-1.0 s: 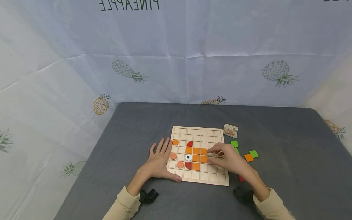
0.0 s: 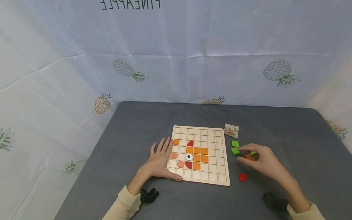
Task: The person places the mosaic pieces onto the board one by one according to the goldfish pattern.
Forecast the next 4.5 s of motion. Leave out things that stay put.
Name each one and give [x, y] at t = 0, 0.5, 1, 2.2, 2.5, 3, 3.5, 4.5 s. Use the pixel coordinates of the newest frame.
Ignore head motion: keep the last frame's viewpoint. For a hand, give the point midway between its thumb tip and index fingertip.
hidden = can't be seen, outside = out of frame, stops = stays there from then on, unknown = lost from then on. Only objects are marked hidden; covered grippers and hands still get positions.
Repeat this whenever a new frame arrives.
orange square tile: [250, 157] [250, 157] [250, 158] [248, 158] [246, 156] [239, 154] [227, 154] [206, 164]
right hand: [238, 158] [246, 161] [248, 160] [247, 160] [244, 159] [237, 158] [225, 158] [201, 168]

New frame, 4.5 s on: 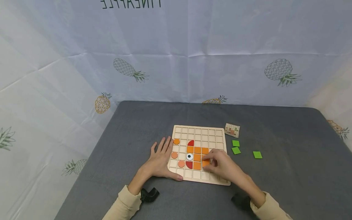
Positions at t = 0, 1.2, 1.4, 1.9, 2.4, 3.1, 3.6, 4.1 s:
right hand: [201, 167] [202, 171] [201, 171] [202, 171] [207, 167] [228, 165] [238, 170] [245, 180]

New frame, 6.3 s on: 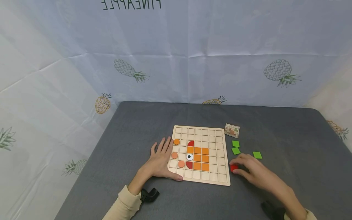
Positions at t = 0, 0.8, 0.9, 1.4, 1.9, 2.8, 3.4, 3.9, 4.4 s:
red quarter-circle tile: [234, 168] [218, 161] [217, 161] [213, 167] stops
right hand: [231, 172] [214, 165] [213, 166] [211, 171] [211, 171] [212, 161] [230, 152] [235, 154] [235, 156]

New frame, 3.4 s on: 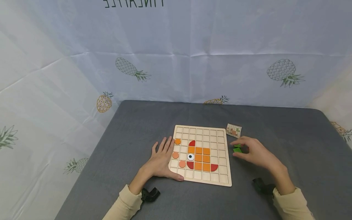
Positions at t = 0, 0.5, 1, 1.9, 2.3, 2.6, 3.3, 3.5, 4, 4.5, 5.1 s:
green square tile: [237, 150] [237, 151] [237, 152] [233, 148] [225, 142] [218, 139] [214, 144] stops
right hand: [232, 153] [236, 155] [237, 156] [231, 151] [224, 145] [217, 143] [213, 146] stops

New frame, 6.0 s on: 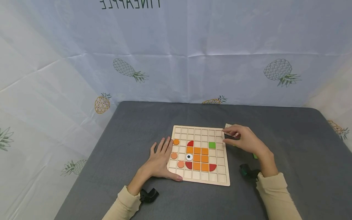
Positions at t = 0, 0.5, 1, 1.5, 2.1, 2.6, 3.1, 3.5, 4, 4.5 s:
green square tile: [235, 144] [235, 144] [235, 144] [235, 143] [234, 143] [231, 141] [221, 139] [215, 138] stops
right hand: [224, 138] [232, 140] [235, 146] [235, 147] [234, 146] [230, 144] [220, 141] [215, 139] [213, 139] [211, 140]

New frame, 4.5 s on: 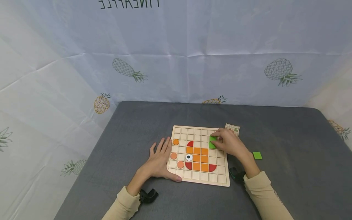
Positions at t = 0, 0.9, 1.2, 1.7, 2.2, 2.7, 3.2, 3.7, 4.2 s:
right hand: [211, 140] [212, 140] [213, 140] [213, 140] [214, 140] [213, 140] [224, 142] [248, 151] [258, 162]

